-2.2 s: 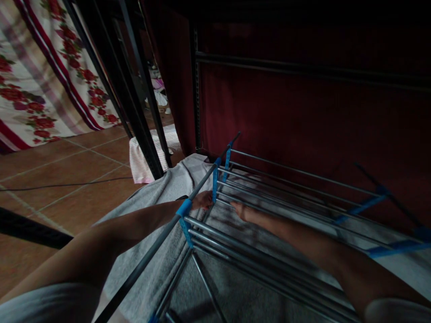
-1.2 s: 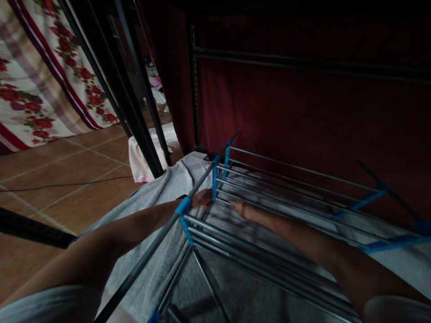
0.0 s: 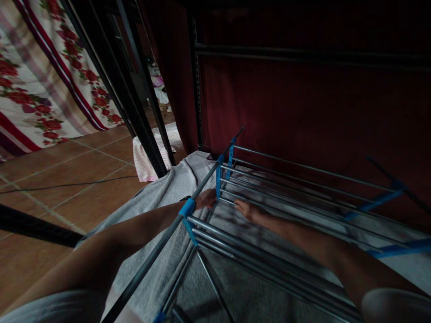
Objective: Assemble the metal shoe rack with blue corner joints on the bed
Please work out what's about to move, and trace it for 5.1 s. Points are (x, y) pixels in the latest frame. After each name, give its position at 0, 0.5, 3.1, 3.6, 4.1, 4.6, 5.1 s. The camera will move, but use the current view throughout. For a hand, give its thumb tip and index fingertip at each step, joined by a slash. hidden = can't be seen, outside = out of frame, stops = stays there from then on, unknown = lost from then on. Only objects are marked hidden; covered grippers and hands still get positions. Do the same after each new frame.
silver metal rod: (215, 287) (215, 287) (215, 287) (215, 287) (215, 287) (308, 321) outside
right hand: (236, 207)/(233, 206) (232, 206)/(232, 205) (273, 230)/(262, 224) unknown

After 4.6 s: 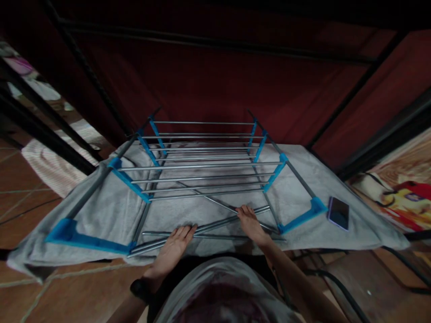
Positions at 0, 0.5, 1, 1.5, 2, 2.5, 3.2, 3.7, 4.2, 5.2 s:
silver metal rod: (228, 206) (226, 209) (238, 230) (233, 222) (232, 217) (222, 223) (225, 222) (221, 223) (212, 222) (206, 223)
silver metal rod: (202, 229) (203, 229) (209, 229) (209, 229) (213, 222) (206, 222) (207, 219) (209, 210) stops
left hand: (183, 239)/(197, 227) (182, 241)/(199, 231) (193, 237)/(204, 229) (206, 231)/(211, 230) (204, 224)/(208, 223) (196, 234)/(202, 229) (201, 220)/(209, 211) (200, 224)/(212, 215) (193, 225)/(206, 220) (187, 231)/(201, 223)
right hand: (240, 215)/(236, 213) (244, 221)/(238, 216) (262, 242)/(254, 235) (254, 235)/(250, 229) (251, 229)/(247, 223) (235, 225)/(230, 221) (235, 214)/(231, 211) (238, 222)/(234, 214) (232, 229)/(229, 226) (233, 229)/(232, 227)

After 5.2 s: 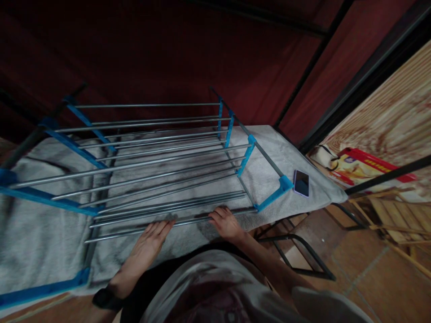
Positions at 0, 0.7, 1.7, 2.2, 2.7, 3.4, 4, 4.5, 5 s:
metal shoe rack with blue joints: (165, 166) (165, 166) (167, 166) (167, 173) (167, 180) (167, 180) (177, 177) stops
silver metal rod: (182, 222) (182, 225) (182, 226) (190, 228) (194, 231) (199, 227) (196, 232) stops
left hand: (158, 237)/(174, 224) (160, 238)/(175, 226) (167, 236)/(181, 226) (173, 239)/(183, 228) (181, 240)/(187, 230) (87, 298)/(82, 301) (81, 280)/(78, 273) (85, 284)/(85, 272) (91, 280)/(89, 273)
right hand: (210, 222)/(209, 219) (213, 224)/(209, 220) (259, 211)/(260, 215) unknown

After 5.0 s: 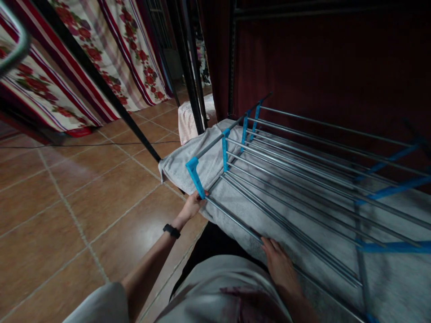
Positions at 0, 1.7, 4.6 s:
metal shoe rack with blue joints: (291, 187) (283, 168) (288, 182)
silver metal rod: (269, 244) (268, 235) (268, 240)
left hand: (207, 201)/(208, 197) (221, 220)/(224, 210) (208, 190)/(208, 187)
right hand: (267, 249)/(259, 240) outside (357, 317)/(354, 306)

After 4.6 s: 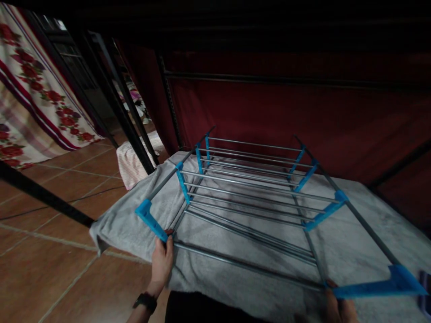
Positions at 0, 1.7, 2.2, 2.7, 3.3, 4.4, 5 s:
metal shoe rack with blue joints: (246, 197) (246, 194) (245, 194) (249, 198) (248, 200) (247, 188) (247, 188)
silver metal rod: (248, 236) (248, 236) (250, 240) (250, 250) (245, 261) (244, 251) (253, 252)
left hand: (170, 238)/(171, 233) (172, 240)/(170, 235) (171, 240)/(170, 236) (170, 242)/(169, 235) (167, 237)/(166, 231) (194, 257)/(202, 241) (250, 257)/(257, 250)
right hand: (328, 297)/(325, 286) (309, 297)/(302, 285) (261, 246)/(256, 244) (268, 260)/(265, 255) (265, 269)/(261, 262) (264, 265)/(257, 258) (294, 284)/(286, 272)

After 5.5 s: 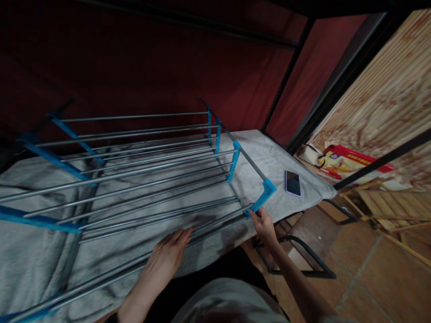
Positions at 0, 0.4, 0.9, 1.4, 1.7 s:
left hand: (184, 241)/(193, 231) (238, 218)/(241, 211) (247, 212)/(250, 205) (251, 214)/(251, 210) (249, 215)/(252, 213)

